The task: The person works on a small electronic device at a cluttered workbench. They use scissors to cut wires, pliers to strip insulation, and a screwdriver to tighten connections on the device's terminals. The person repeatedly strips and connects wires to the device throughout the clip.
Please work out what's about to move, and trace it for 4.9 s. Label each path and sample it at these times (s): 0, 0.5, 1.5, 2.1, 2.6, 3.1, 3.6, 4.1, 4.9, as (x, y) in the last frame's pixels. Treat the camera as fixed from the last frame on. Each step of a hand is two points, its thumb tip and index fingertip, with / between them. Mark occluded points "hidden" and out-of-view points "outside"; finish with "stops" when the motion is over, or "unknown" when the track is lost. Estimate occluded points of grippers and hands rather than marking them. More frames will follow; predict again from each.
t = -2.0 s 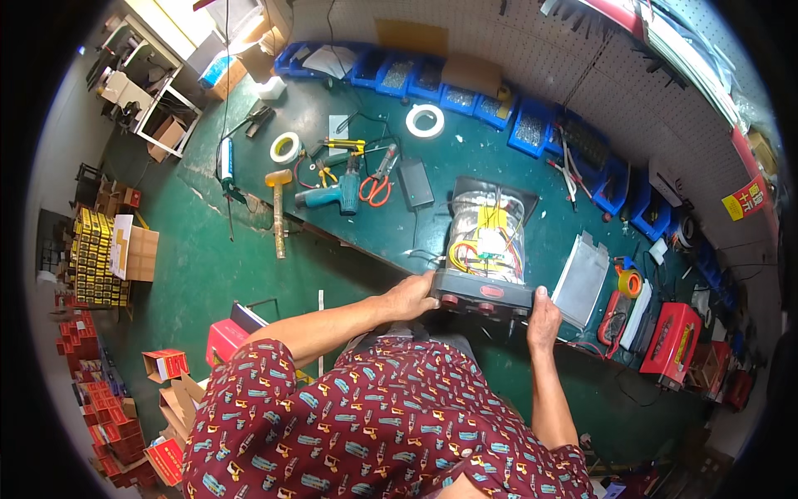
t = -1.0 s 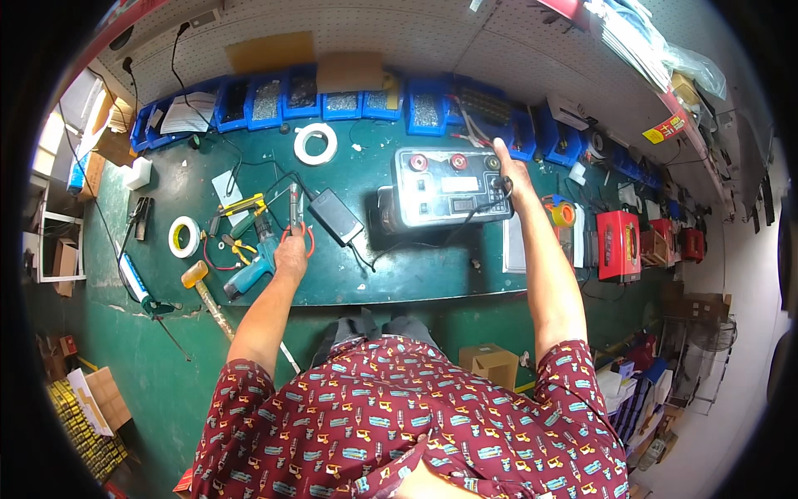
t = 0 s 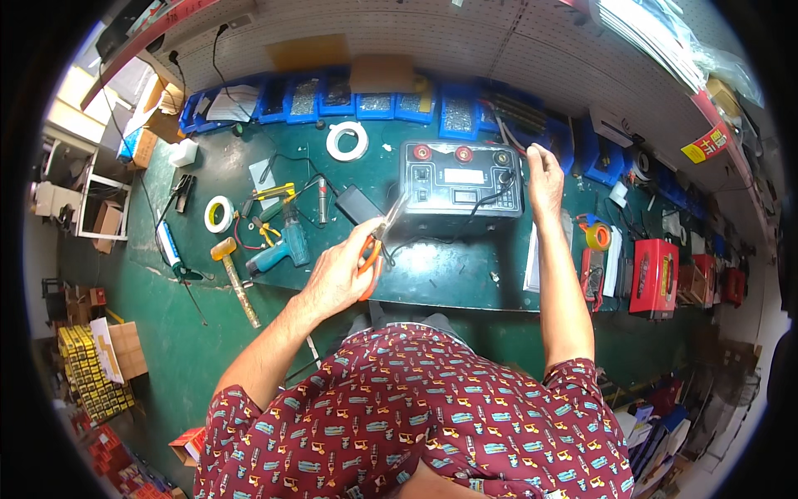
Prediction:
black battery box with red terminals: (459, 185) (451, 183) (455, 183) (454, 180) (453, 179) (452, 180) (448, 183) (442, 198) (442, 198)
orange-handled scissors: (377, 245) (385, 248) (380, 244) (373, 239) (368, 219) (384, 221) (381, 223) (395, 300) (482, 281)
left hand: (372, 266)/(378, 224) (362, 262)/(387, 216) (362, 254)/(387, 211) (369, 243)/(387, 204) (367, 227)/(388, 192) (375, 236)/(387, 194) (374, 244)/(377, 195) (386, 308)/(390, 272) (496, 302)/(496, 297)
right hand: (531, 148)/(532, 145) (512, 147)/(505, 143) (518, 149)/(508, 146) (518, 148)/(509, 145) (516, 146)/(508, 148) (513, 147)/(507, 146) (507, 149)/(503, 144) (537, 240)/(529, 234) (446, 419)/(441, 421)

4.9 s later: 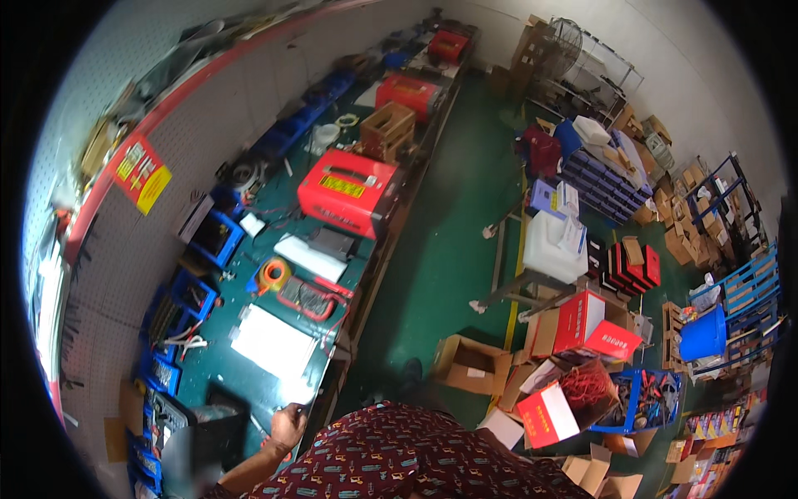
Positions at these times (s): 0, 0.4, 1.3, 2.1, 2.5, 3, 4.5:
left hand: (304, 413)/(302, 409) (383, 297)/(387, 296) (475, 162)/(476, 164) (442, 105)/(443, 106) (417, 106)/(419, 105) (425, 97)/(427, 97) (429, 91)/(430, 90)
right hand: (464, 435)/(467, 438) (493, 345)/(490, 348) (529, 210)/(526, 212) (496, 130)/(495, 132) (434, 91)/(433, 94) (377, 68)/(373, 67) (368, 45)/(361, 47)

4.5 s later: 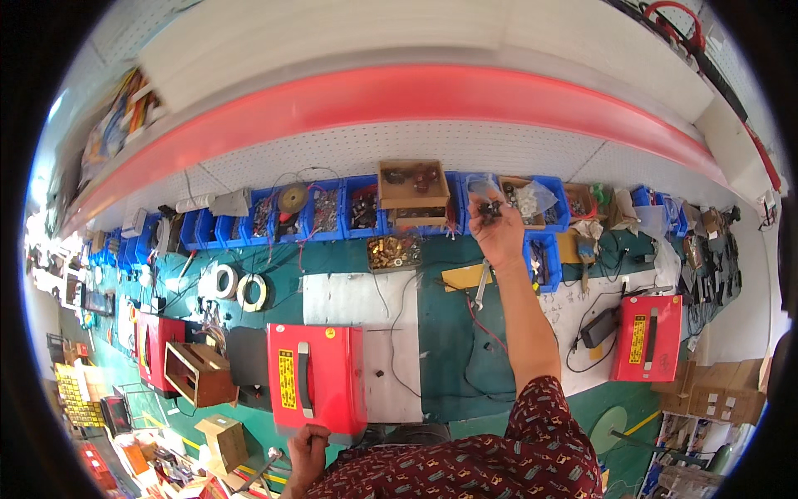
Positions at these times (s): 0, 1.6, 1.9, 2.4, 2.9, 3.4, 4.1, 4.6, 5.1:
orange-handled scissors: (109, 330) (109, 330) (109, 330) (109, 330) (109, 330) (109, 330) (113, 331) (93, 332) (73, 302)
small black switch: (487, 211) (133, 432) (121, 414) (103, 383) (97, 355) (103, 344) hidden hidden hidden
small black switch: (495, 208) hidden hidden (118, 350) (123, 271) hidden hidden hidden hidden
left hand: (319, 433)/(325, 435) (134, 434)/(131, 428) (117, 415)/(119, 408) (101, 385)/(104, 380) (96, 355)/(98, 354) (106, 342)/(108, 346) (123, 332)/(123, 327) (100, 339)/(104, 334) (81, 314)/(83, 313)
right hand: (503, 203)/(490, 192) (130, 422)/(134, 426) (117, 408)/(122, 413) (115, 348)/(116, 348) (124, 273)/(119, 260) (100, 345)/(99, 340) (86, 320)/(88, 321) (80, 302)/(81, 294) (84, 301)/(85, 298)

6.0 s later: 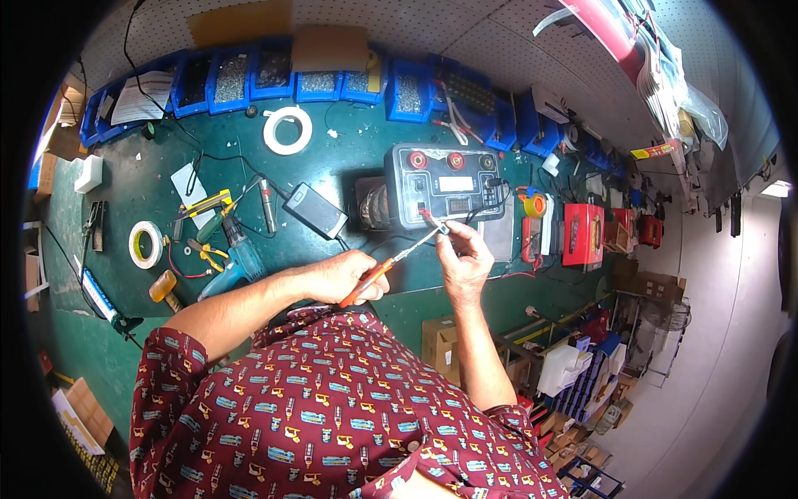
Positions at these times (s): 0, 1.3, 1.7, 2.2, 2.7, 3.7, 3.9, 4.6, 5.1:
orange-handled scissors: (385, 267) (395, 270) (390, 264) (395, 272) (402, 273) (370, 284) (323, 284) (293, 273) (293, 273)
left hand: (381, 295)/(381, 294) (390, 296)/(390, 293) (381, 293)/(386, 288) (394, 297)/(396, 300) (398, 302)/(403, 301) (358, 305)/(358, 299) (313, 292)/(310, 277) (297, 285)/(300, 283) (431, 213)/(431, 202)
right hand: (438, 237)/(447, 223) (435, 238)/(444, 228) (438, 238)/(445, 226) (439, 237)/(447, 226) (451, 227)/(447, 227) (456, 215)/(449, 225) (456, 214)/(449, 221) (452, 208)/(445, 213) (450, 210)/(445, 214)

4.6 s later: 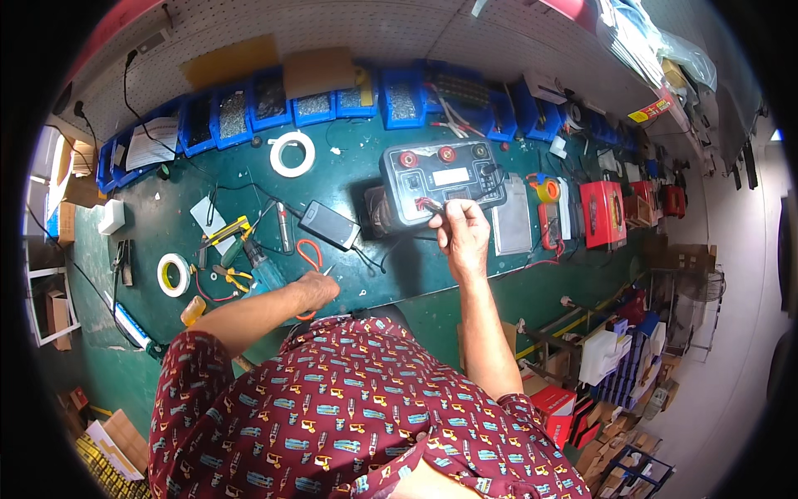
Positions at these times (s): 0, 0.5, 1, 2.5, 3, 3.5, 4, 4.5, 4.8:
left hand: (322, 298)/(324, 295) (432, 209)/(431, 199) (428, 207)/(431, 200) (426, 198)/(429, 192) (432, 196)/(431, 187) (313, 268)/(311, 265) (220, 255)/(219, 250) (251, 272)/(235, 284) (239, 269)/(224, 281)
right hand: (452, 202)/(447, 208) (451, 204)/(448, 209) (449, 205)/(446, 211) (439, 202)/(436, 204) (444, 195)/(444, 202) (442, 188)/(439, 191) (444, 180)/(442, 179) (439, 189)/(439, 179) (426, 189)/(423, 182)

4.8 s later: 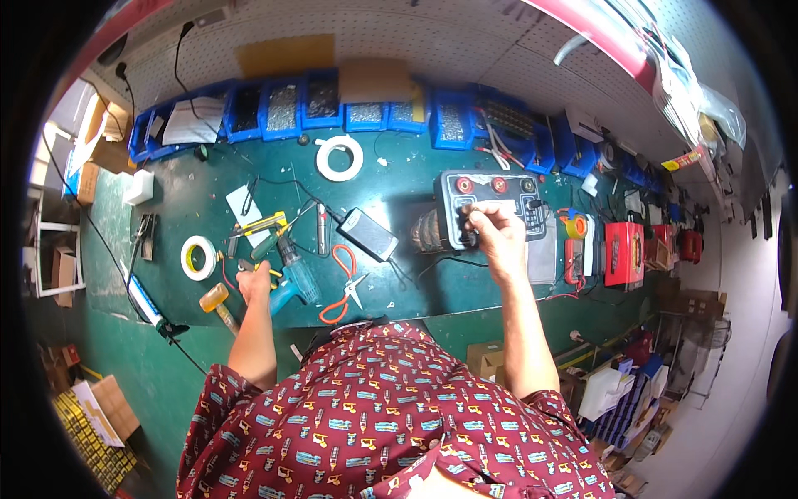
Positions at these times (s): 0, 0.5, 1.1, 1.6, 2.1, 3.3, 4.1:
yellow-handled pliers: (258, 271) (232, 268) (364, 204) (431, 205) (440, 199) stops
left hand: (266, 264)/(248, 273) (227, 257)/(217, 263) (350, 203)/(362, 172) (409, 224)/(404, 207) (395, 210)/(409, 192) (389, 209)/(405, 194) (395, 213)/(407, 196)

